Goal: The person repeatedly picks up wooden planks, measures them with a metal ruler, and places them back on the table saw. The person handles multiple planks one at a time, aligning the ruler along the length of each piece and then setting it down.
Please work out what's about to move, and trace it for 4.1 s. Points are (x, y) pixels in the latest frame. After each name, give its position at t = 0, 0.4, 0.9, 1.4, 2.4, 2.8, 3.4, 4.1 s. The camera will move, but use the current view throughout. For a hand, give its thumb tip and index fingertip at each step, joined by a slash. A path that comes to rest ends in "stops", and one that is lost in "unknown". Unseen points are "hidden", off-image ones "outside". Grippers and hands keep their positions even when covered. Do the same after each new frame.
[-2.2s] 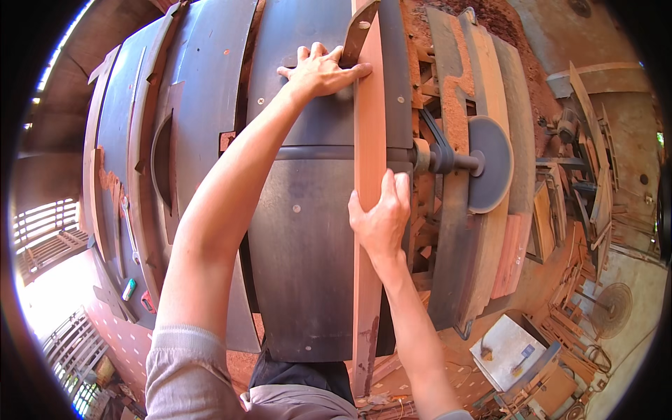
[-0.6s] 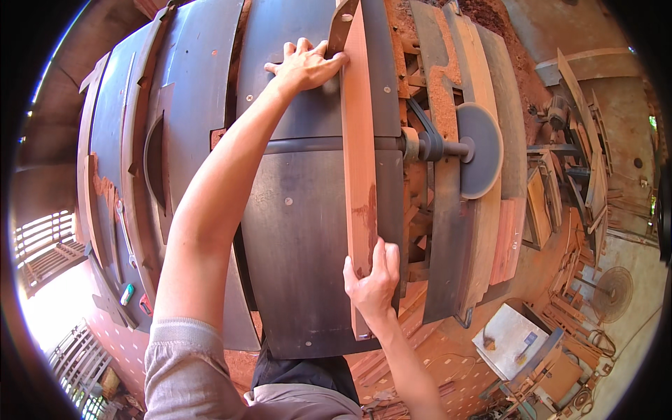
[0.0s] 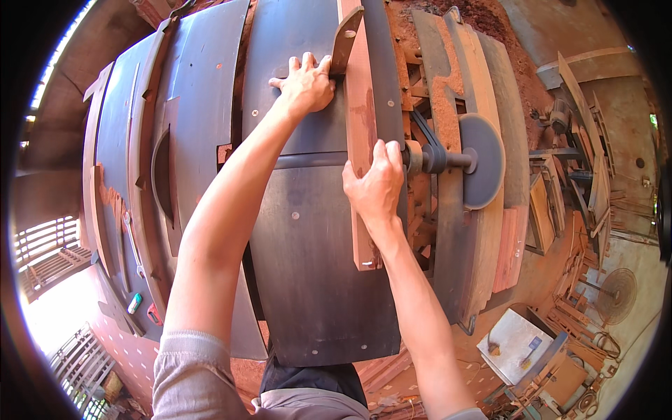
long reddish wooden plank: (357, 68) (359, 58) (359, 42) (350, 17) (392, 259) (387, 329) (293, 370) outside
T-shaped wooden push block: (341, 50) (340, 50) (340, 38) (332, 15) (324, 288) (323, 303) stops
left hand: (328, 83)/(327, 61) (329, 79)/(325, 60) (329, 61)/(327, 40) (325, 40)/(316, 23) (343, 311)/(330, 289) (384, 267)/(394, 264) (335, 393)/(344, 382) outside
right hand: (352, 164)/(375, 147) (351, 124)/(370, 115) (349, 87)/(367, 81) (342, 54)/(364, 50) (411, 368)/(373, 371) outside outside/(362, 407) outside

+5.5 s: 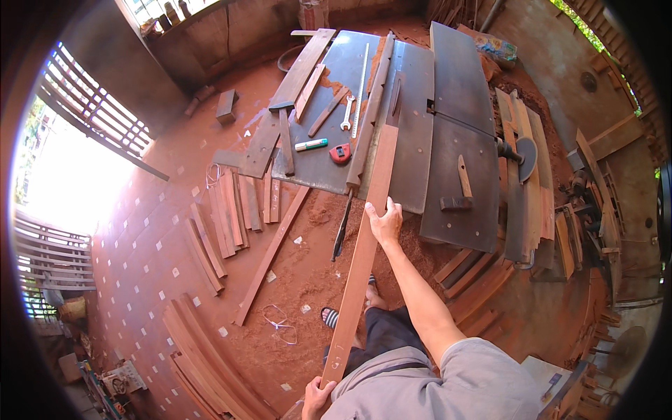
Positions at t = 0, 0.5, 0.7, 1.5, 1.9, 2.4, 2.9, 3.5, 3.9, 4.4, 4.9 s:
long reddish wooden plank: (362, 262) (349, 276) (346, 275) (352, 237) (359, 215) (361, 205) (362, 198) (367, 181) (361, 196) (368, 195) (370, 173)
left hand: (334, 383)/(329, 385) (321, 391)/(319, 395) (316, 380)/(315, 388) (317, 348)/(318, 360) (326, 320)/(327, 334) (333, 292)/(333, 309) (337, 275)/(337, 295) (346, 243)/(346, 265) (319, 337)/(317, 349) (324, 339)/(321, 351) (339, 288)/(338, 303)
right hand: (367, 205)/(390, 197) (352, 217)/(377, 210) (353, 205)/(377, 199) (360, 168)/(381, 166) (368, 144)/(386, 143) (364, 155)/(383, 158) (362, 166)/(382, 169) (367, 141)/(385, 146) (351, 203)/(370, 201) (357, 206)/(373, 205) (369, 156)/(381, 163)

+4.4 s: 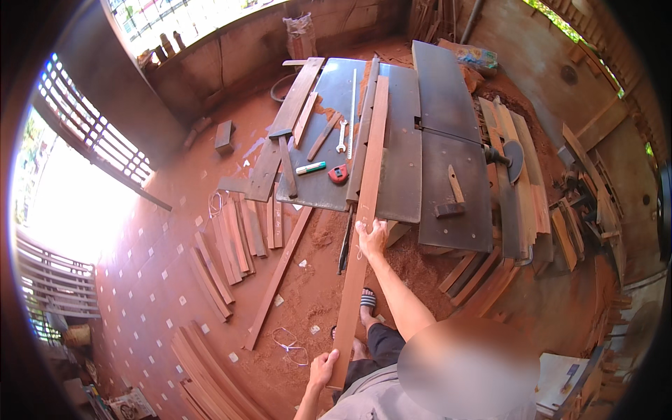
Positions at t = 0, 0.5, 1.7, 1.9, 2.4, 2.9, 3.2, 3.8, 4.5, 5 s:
long reddish wooden plank: (366, 210) (366, 190) (365, 187) (365, 174) (370, 142) (377, 119) (380, 112) (384, 84) (387, 63) (390, 54)
left hand: (336, 351)/(334, 363) (347, 299)/(347, 315) (357, 295)/(360, 272) (358, 282)/(361, 259) (358, 243)/(363, 216) (353, 220)/(364, 183) (353, 200)/(366, 166) (358, 159)/(369, 131) (364, 120)/(374, 99) (384, 76)/(370, 68)
right hand: (357, 222)/(372, 220) (365, 174)/(376, 181) (361, 312)/(366, 276) (363, 299)/(368, 261) (365, 257)/(371, 217) (381, 236)/(391, 206) (403, 246)/(417, 222) (425, 235)/(441, 217) (433, 197)/(449, 185) (435, 188)/(453, 177)

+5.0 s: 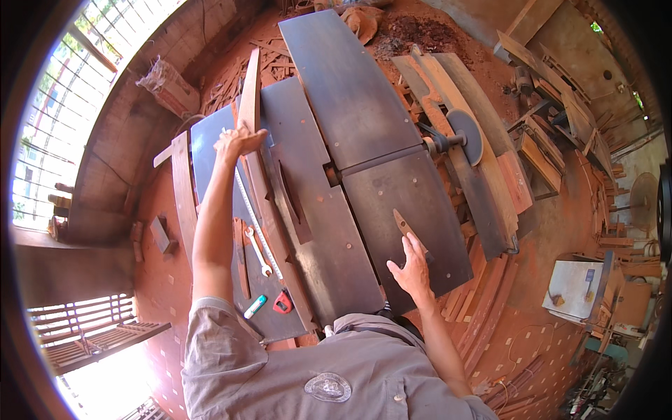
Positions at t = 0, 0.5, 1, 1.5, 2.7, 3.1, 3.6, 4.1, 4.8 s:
long reddish wooden plank: (250, 94) (260, 97) (303, 206) (350, 259) (331, 210) (335, 217) (333, 232) (336, 252) (358, 279)
hammer with wooden handle: (250, 329) (250, 329) (250, 329) (250, 329) (250, 329) (219, 303) (247, 342) (278, 350) (289, 357)
left hand: (259, 136)/(237, 129) (266, 145)/(251, 152) (353, 295)/(325, 294) (401, 358)/(393, 356) (281, 280)/(267, 264) (231, 291)/(215, 291) (254, 321)/(245, 315) (269, 327)/(256, 316) (271, 324)/(260, 315)
right hand: (390, 263)/(405, 236) (403, 274)/(421, 249) (374, 303)/(376, 284) (387, 347)/(382, 344) (377, 354)/(382, 349) (377, 350)/(382, 345) (374, 349)/(381, 341) (365, 346)/(376, 338) (366, 348)/(376, 344)

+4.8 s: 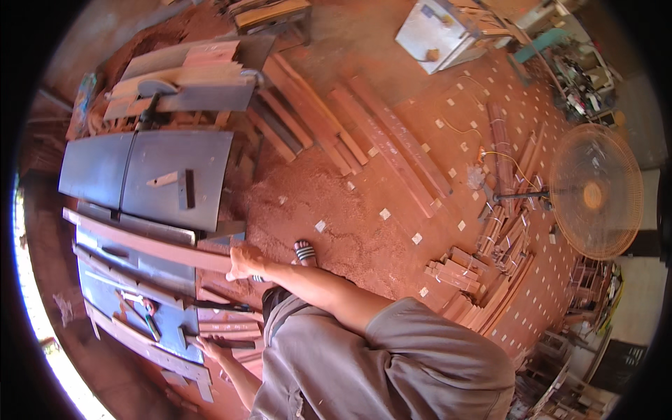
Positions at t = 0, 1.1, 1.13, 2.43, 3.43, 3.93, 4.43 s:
long reddish wooden plank: (142, 241) (151, 258) (152, 258) (151, 241) (126, 244) (129, 234) (130, 242)
hammer with wooden handle: (208, 341) (184, 340) (183, 337) (206, 344) (210, 341) (201, 334) (197, 329)
left hand: (195, 333)/(192, 336) (187, 337)/(183, 332) (186, 337)/(183, 332) (219, 352)/(207, 351) (239, 356)/(225, 358) (224, 344)/(207, 348) (205, 332)/(193, 333)
right hand: (230, 275)/(243, 263) (226, 272)/(234, 254) (225, 272)/(233, 253) (240, 264)/(248, 254) (233, 260)/(242, 244) (237, 243)/(243, 230) (237, 251)/(242, 239)

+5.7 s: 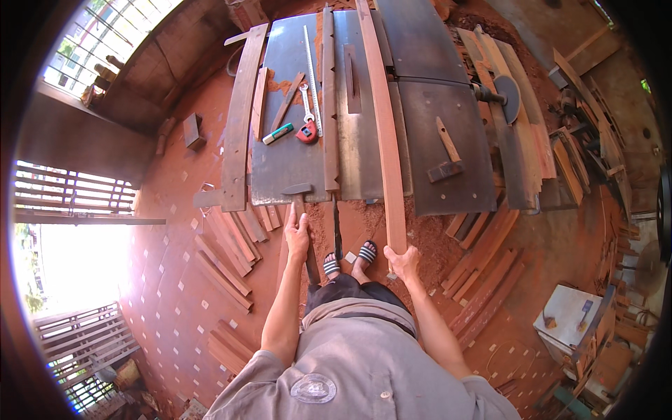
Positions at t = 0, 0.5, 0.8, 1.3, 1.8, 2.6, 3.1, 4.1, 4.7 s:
long reddish wooden plank: (385, 121) (384, 121) (383, 120) (381, 102) (380, 103) (380, 105) (380, 110) (385, 107) (403, 133)
hammer with wooden handle: (301, 217) (301, 217) (289, 199) (271, 60) (299, 21) (313, 16) (278, 44) (274, 93) (274, 93)
left hand: (306, 215)/(293, 203) (307, 216)/(294, 205) (295, 199)/(282, 184) (271, 90)/(262, 82) (299, 31)/(297, 32) (312, 27)/(311, 28) (282, 77)/(278, 73) (336, 207)/(330, 193) (420, 153)/(410, 154)
right hand: (385, 248)/(394, 251) (385, 249)/(397, 253) (386, 248)/(392, 249) (387, 257)/(397, 257) (387, 263)/(398, 261) (386, 264)/(397, 266) (387, 259)/(397, 258) (382, 243)/(394, 242) (411, 312)/(427, 305)

